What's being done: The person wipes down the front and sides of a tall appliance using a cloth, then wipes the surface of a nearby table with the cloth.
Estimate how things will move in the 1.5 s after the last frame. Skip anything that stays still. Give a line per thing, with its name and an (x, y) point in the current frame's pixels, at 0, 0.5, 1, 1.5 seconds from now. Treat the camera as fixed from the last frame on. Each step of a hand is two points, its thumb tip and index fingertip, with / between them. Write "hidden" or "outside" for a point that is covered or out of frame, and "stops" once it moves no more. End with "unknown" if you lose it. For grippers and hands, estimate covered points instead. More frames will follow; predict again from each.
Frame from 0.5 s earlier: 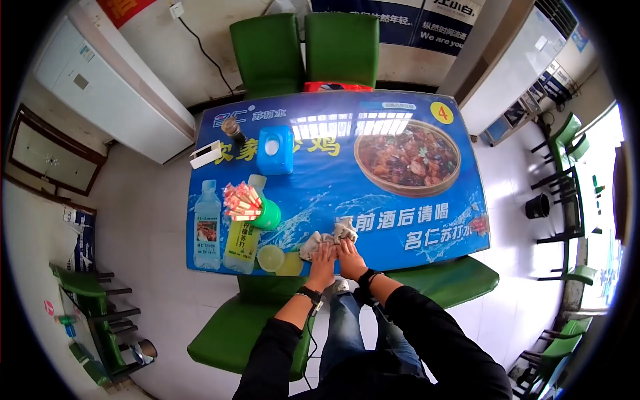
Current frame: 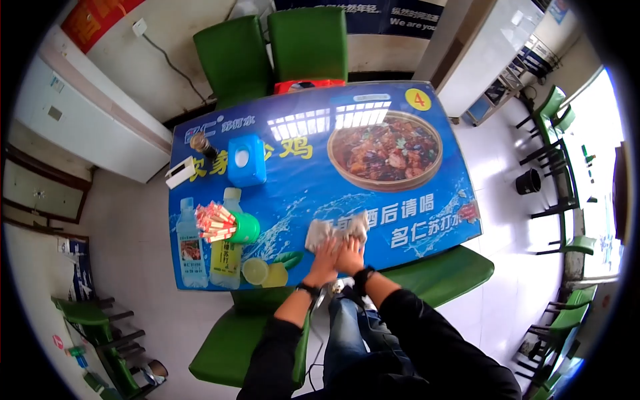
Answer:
crumpled light gray cloth: (336, 231) (351, 232) (412, 234) (452, 221)
left hand: (336, 267)/(342, 242) (348, 252)/(354, 241) (412, 257)/(408, 247) (449, 252)/(456, 240)
right hand: (333, 255)/(341, 239) (352, 257)/(355, 242) (408, 254)/(407, 245) (449, 242)/(451, 230)

